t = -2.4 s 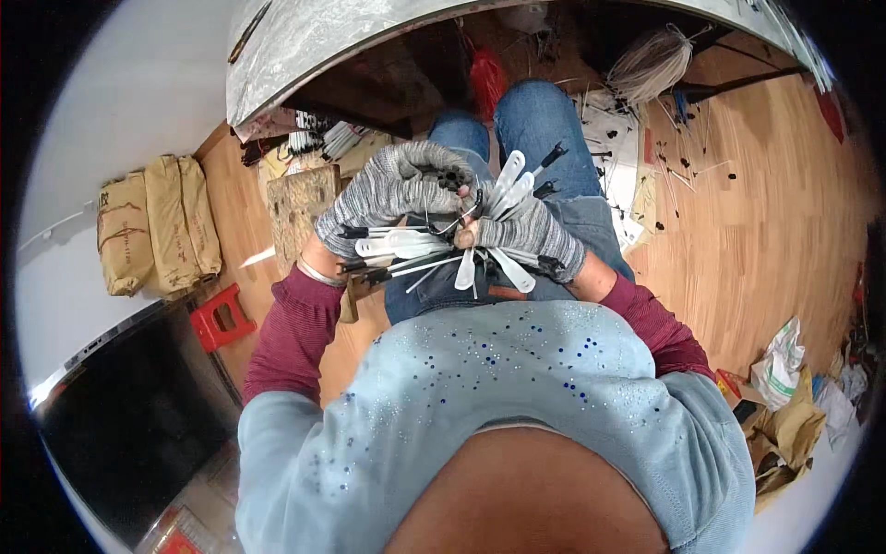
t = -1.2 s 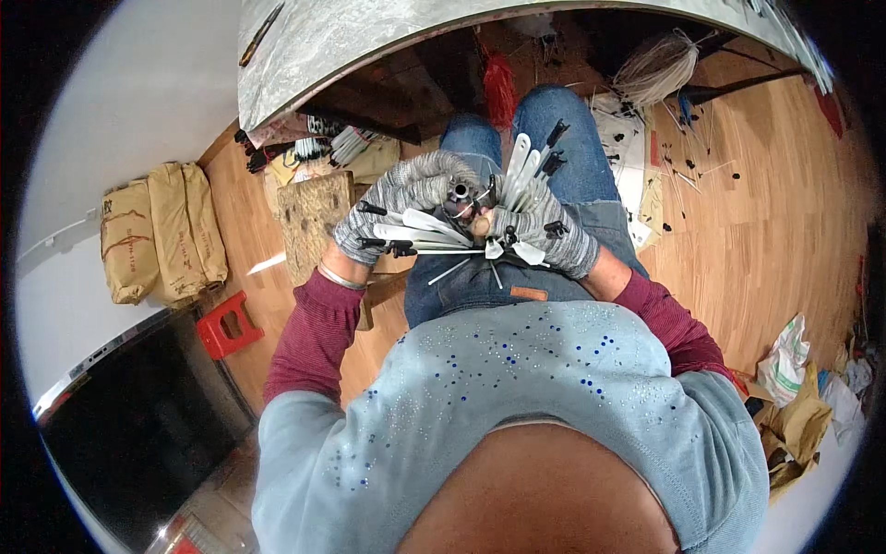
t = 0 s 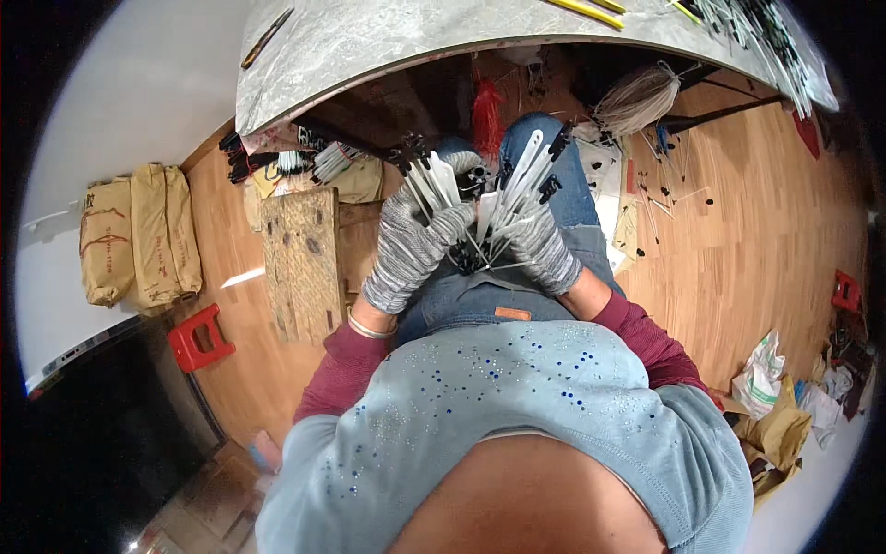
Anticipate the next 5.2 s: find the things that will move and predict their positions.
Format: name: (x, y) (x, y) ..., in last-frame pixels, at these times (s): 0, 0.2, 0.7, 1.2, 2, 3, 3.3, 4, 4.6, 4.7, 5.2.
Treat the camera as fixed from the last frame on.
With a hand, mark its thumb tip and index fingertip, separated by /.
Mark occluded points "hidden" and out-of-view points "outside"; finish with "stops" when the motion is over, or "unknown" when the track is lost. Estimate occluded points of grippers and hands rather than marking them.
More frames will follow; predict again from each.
umbrella rib assembly with black hub: (475, 208) (473, 209) (482, 226) (491, 241) (493, 246) (497, 203) (498, 193) (498, 198) (500, 244) (501, 250) (515, 258)
left hand: (470, 218)/(468, 187) (479, 209)/(478, 182) (480, 215)/(481, 189) (490, 243)/(490, 218) (498, 252)/(497, 233) (514, 223)/(488, 167) (511, 222)/(478, 149) (498, 227)/(487, 169) (456, 258)/(478, 198) (475, 261)/(490, 221) (506, 261)/(499, 253)
right hand: (493, 218)/(494, 216) (487, 223)/(492, 216) (520, 228)/(497, 215) (517, 237)/(510, 227) (515, 252)/(509, 229) (516, 226)/(516, 195) (519, 201)/(514, 182) (521, 209)/(509, 191) (498, 266)/(500, 236) (500, 274)/(503, 243) (516, 280)/(517, 253)

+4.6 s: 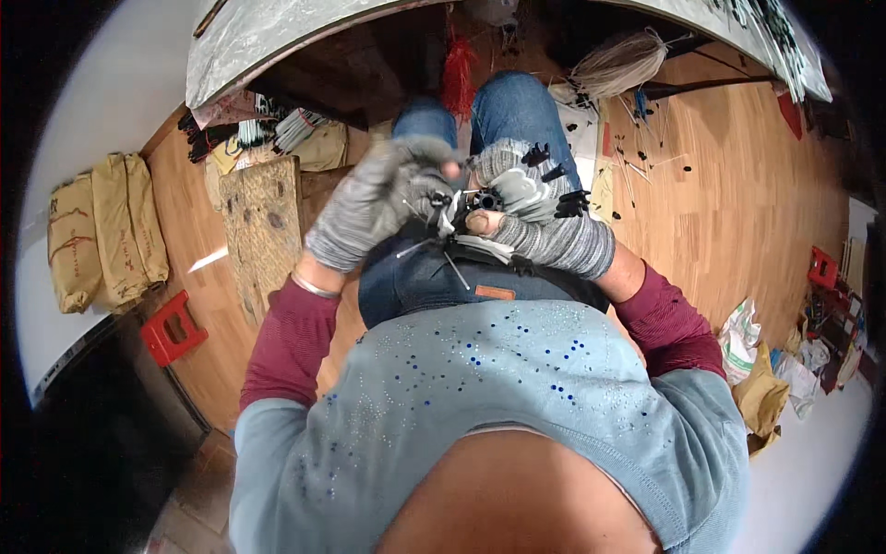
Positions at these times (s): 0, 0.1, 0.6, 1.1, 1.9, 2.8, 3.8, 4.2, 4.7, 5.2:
umbrella rib assembly with black hub: (485, 211) (484, 217) (501, 226) (491, 231) (521, 128) (490, 134) (467, 144) (430, 163) (418, 187) (399, 178)
left hand: (434, 228)/(457, 159) (453, 229)/(470, 184) (491, 229)/(482, 220) (473, 241)/(478, 228) (526, 193)/(501, 142) (507, 156)/(502, 132) (470, 155)/(472, 148) (438, 179)/(432, 163) (437, 216)/(429, 197) (427, 211)/(413, 200)
right hand: (483, 236)/(484, 201) (486, 244)/(487, 209) (505, 251)/(504, 220) (507, 273)/(491, 230) (521, 136)/(517, 117) (553, 173)/(523, 144) (511, 160)/(500, 165) (470, 177)/(466, 156) outside outside

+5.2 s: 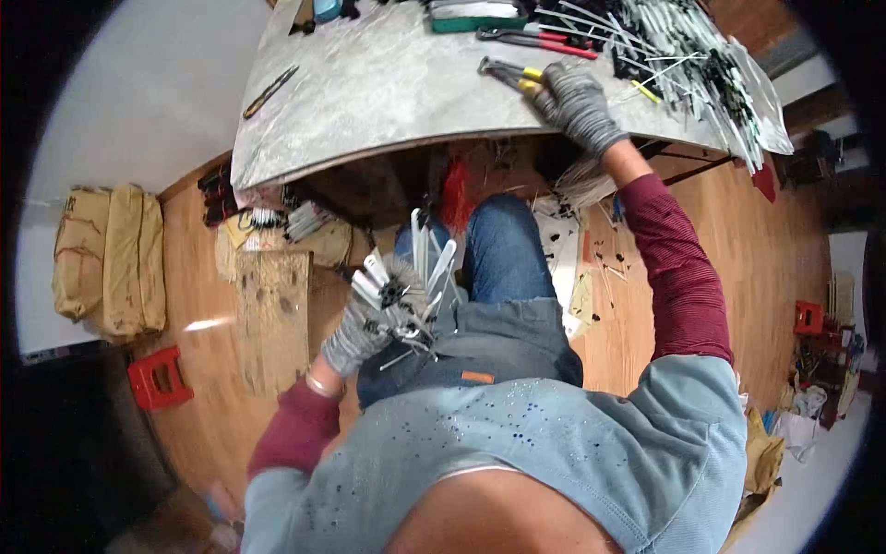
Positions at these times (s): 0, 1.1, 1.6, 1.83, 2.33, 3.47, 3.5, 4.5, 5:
umbrella rib assembly with black hub: (408, 291) (445, 298) (439, 292) (444, 292) (455, 293) stops
yellow-handled pliers: (519, 78) (502, 287) (497, 300) (505, 304) (509, 302) (505, 328) stops
left hand: (428, 318)/(418, 308) (473, 316)/(463, 285) (461, 316)/(451, 286) (469, 313)/(463, 277) (484, 326)/(484, 290) (483, 344)/(476, 296) (483, 342)/(474, 294) (483, 327)/(473, 297) (485, 331)/(476, 295)
right hand: (542, 93)/(559, 84) (550, 297)/(531, 278) (519, 322)/(512, 300) (529, 340)/(528, 315) (529, 346)/(526, 309) (538, 362)/(519, 361) (536, 362)/(520, 350) (538, 358)/(513, 366) (520, 352)/(507, 336)

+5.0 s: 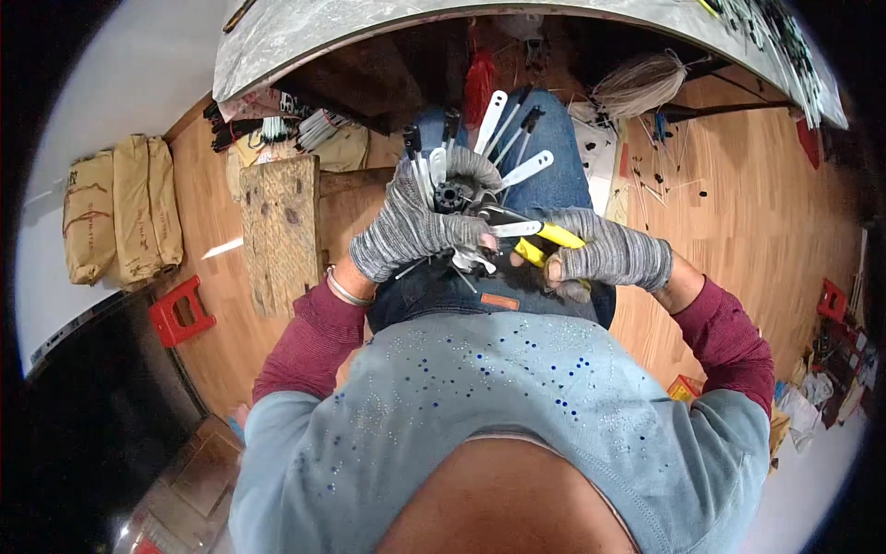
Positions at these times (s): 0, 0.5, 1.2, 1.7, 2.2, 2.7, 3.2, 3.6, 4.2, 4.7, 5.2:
umbrella rib assembly with black hub: (460, 194) (457, 199) (475, 216) (344, 193) (218, 257) (215, 227) stops
yellow-handled pliers: (532, 235) (528, 235) (546, 254) (498, 171) outside outside stops
left hand: (505, 239)/(495, 192) (503, 254)/(495, 215) (509, 269)/(503, 238) (447, 180)/(446, 164) (250, 206)/(245, 199) (323, 88)/(319, 80) (302, 7)/(296, 2) outside unknown
right hand: (548, 269)/(533, 247) (536, 282)/(520, 266) (539, 298)/(537, 289) (502, 213)/(506, 176) outside unknown

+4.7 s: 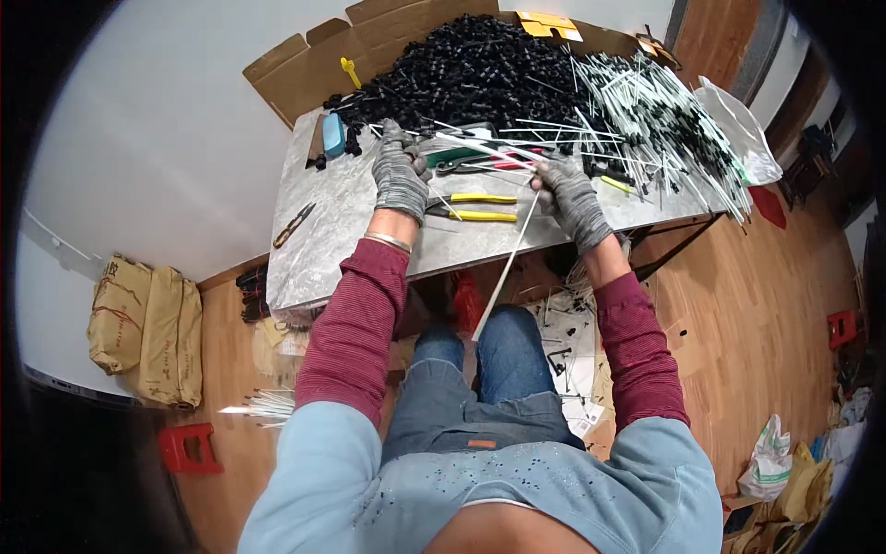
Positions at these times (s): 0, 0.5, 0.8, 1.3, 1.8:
bunch of white umbrella ribs: (478, 148) (464, 150) (413, 148) (388, 297) (448, 230)
white umbrella rib with black joints: hidden hidden hidden (491, 122) (611, 194)
left hand: (400, 135)/(415, 152) (409, 171)/(420, 151) (343, 175)/(364, 170) (361, 259)/(389, 251) (450, 236)/(472, 245)
right hand: (548, 173)/(546, 179) (545, 162)/(543, 163) (523, 174)/(513, 173) (530, 152)/(537, 146) (634, 174)/(625, 174)

